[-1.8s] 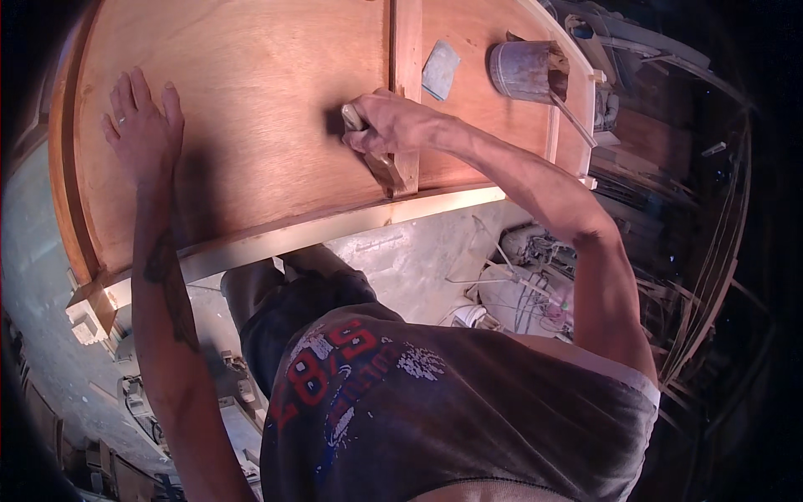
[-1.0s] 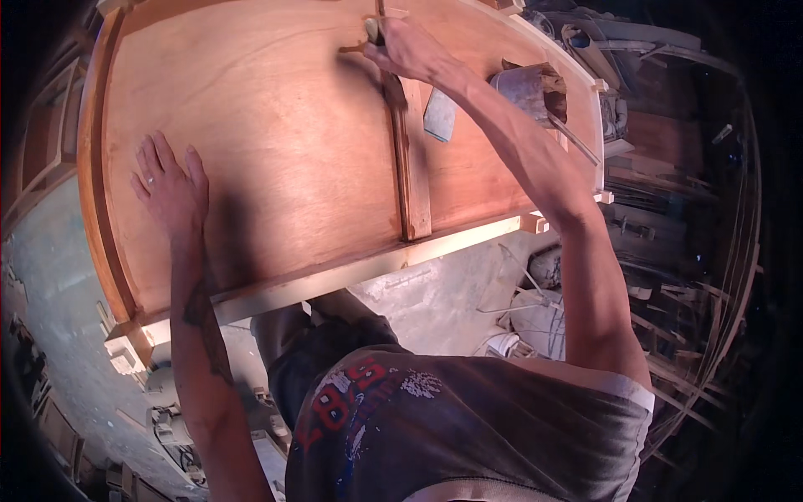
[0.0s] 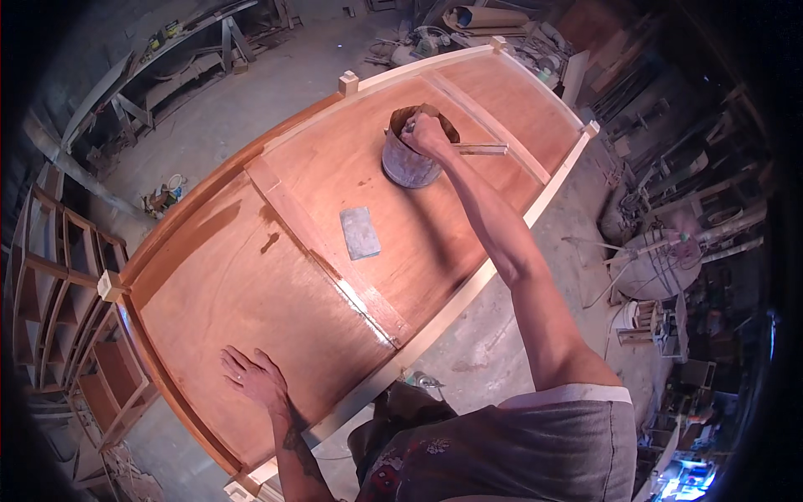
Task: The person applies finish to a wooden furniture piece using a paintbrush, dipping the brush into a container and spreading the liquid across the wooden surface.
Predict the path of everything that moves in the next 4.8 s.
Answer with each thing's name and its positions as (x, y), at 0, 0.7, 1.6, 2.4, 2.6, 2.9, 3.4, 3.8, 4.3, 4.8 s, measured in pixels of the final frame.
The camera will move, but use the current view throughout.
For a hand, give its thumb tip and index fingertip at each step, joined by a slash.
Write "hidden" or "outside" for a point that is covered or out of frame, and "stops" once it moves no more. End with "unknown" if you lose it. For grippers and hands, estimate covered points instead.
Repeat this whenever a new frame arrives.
wooden-handled paintbrush: (409, 128) (451, 120) (466, 113) (183, 298) (254, 248) (228, 267) (163, 337) (223, 272) (149, 327) (244, 231)
right hand: (404, 133)/(407, 133) (442, 120)/(439, 120) (474, 96)/(469, 110) (199, 291)/(200, 284) (251, 258)/(254, 251) (229, 275)/(233, 269) (164, 346)/(165, 343) (220, 283)/(222, 282) (159, 330)/(157, 325) (238, 243)/(240, 242)

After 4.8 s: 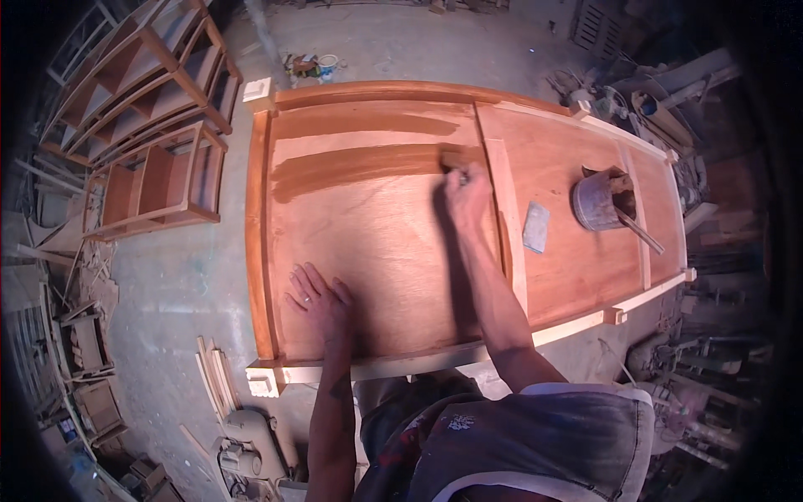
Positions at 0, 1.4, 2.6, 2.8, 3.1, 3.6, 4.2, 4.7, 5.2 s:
wooden-handled paintbrush: (455, 167) (461, 143) (451, 129) (425, 119) (302, 103) (295, 104) (284, 185) (440, 184) (471, 215)
right hand: (443, 171)/(443, 171) (432, 157)/(431, 157) (459, 135)/(461, 139) (408, 125)/(412, 129) (313, 103)/(319, 104) (295, 105)/(300, 104) (292, 162)/(297, 164) (438, 195)/(444, 199) (442, 235)/(443, 236)

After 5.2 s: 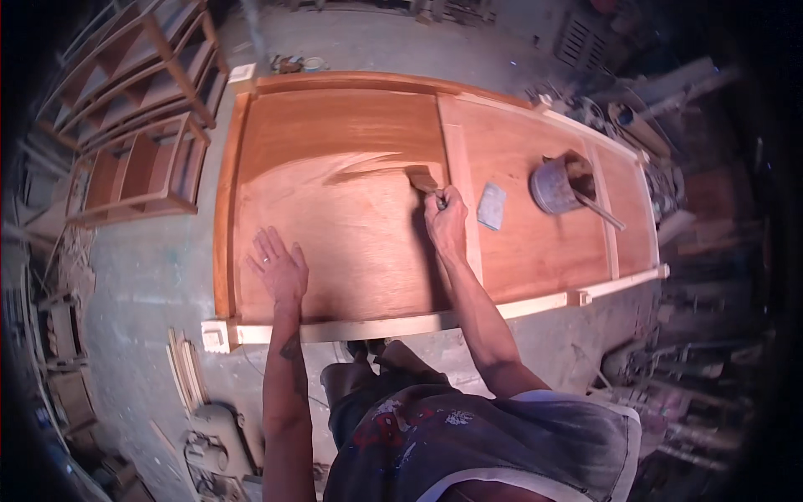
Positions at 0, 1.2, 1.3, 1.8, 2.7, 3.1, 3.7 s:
wooden-handled paintbrush: (430, 190) (434, 112) (435, 110) (568, 171) (583, 193) (592, 196) (600, 217)
left hand: (295, 249)/(270, 230) (386, 253)/(368, 222) (389, 249)/(372, 217) (368, 261)/(354, 231) unknown
right hand: (401, 207)/(402, 209) (436, 116)/(437, 118) (440, 119)/(442, 123) (561, 180)/(562, 182) (577, 195)/(578, 195) (595, 201)/(595, 199) (609, 213)/(602, 222)

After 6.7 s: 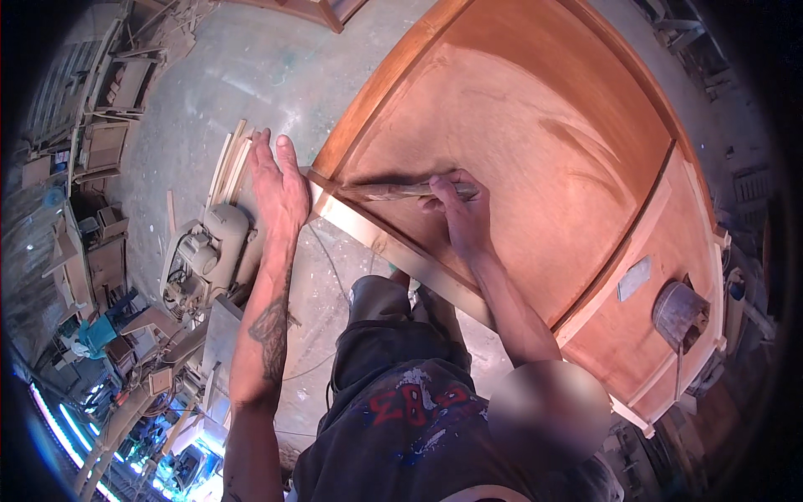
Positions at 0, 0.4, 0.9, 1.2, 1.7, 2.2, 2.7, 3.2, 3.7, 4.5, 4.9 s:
wooden-handled paintbrush: (404, 191) (407, 198) (402, 188) (396, 195) (346, 179) (532, 323) (561, 336) (542, 346) (549, 350) (580, 380) (578, 379)
right hand: (427, 183)/(424, 186) (439, 192)/(440, 202) (428, 175)/(427, 181) (415, 185)/(416, 188) (375, 173)/(383, 179) (540, 311)/(544, 318) (562, 337)/(569, 339) (539, 339)/(545, 340) (547, 341)/(552, 343) (588, 394)/(590, 389) (581, 386)/(579, 379)

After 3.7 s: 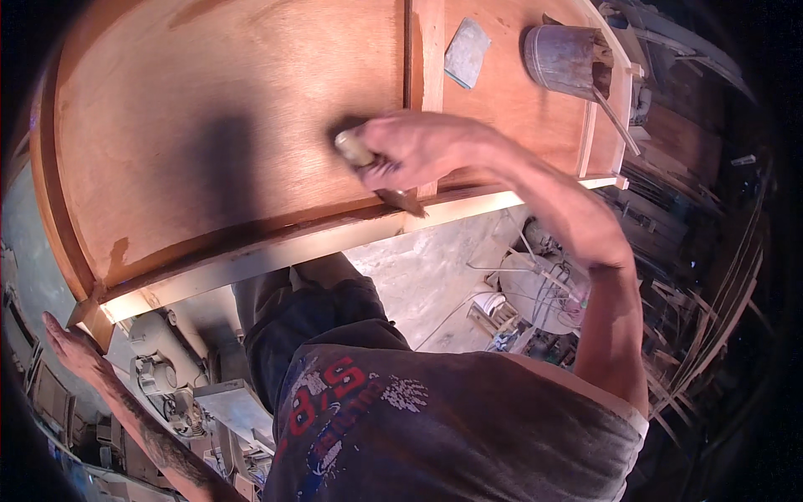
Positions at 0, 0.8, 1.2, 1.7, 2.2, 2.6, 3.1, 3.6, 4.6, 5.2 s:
wooden-handled paintbrush: (383, 178) (474, 181) (459, 184) (385, 182) (203, 236) (179, 249) (120, 267) (149, 241) (115, 316) (117, 315)
left hand: (53, 315)/(52, 312) (50, 307)/(55, 303) (52, 302)/(60, 301) (54, 294)/(62, 291) (51, 294)/(61, 292) (47, 298)/(54, 295) (44, 301)/(51, 298) (44, 299)/(51, 294) (40, 292)/(43, 289) (40, 286)/(43, 285)
right hand: (371, 170)/(376, 169) (504, 191)/(498, 183) (476, 190)/(461, 184) (413, 196)/(393, 198) (250, 232)/(236, 237) (202, 249)/(180, 253) (138, 265)/(126, 275) (181, 252)/(161, 257) (123, 318)/(113, 314) (129, 317)/(122, 316)

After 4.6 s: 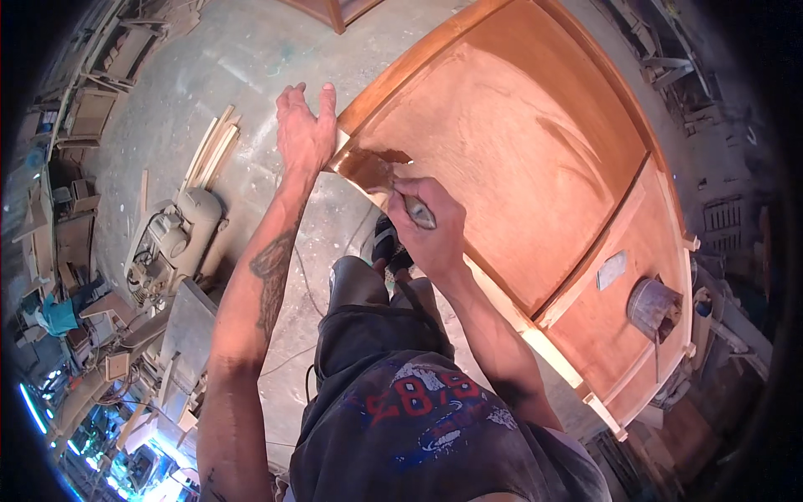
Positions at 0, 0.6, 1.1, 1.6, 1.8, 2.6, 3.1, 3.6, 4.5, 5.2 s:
wooden-handled paintbrush: (395, 191) (395, 192) (383, 196) (415, 200) (393, 202) (476, 263) (414, 178) (490, 236) (477, 254) (563, 347)
right hand: (397, 198)/(399, 188) (399, 204)/(401, 198) (383, 209)/(389, 202) (408, 214)/(414, 210) (400, 213)/(404, 211) (480, 263)/(486, 262) (422, 192)/(430, 189) (481, 251)/(485, 246) (487, 267)/(490, 264) (568, 361)/(570, 355)

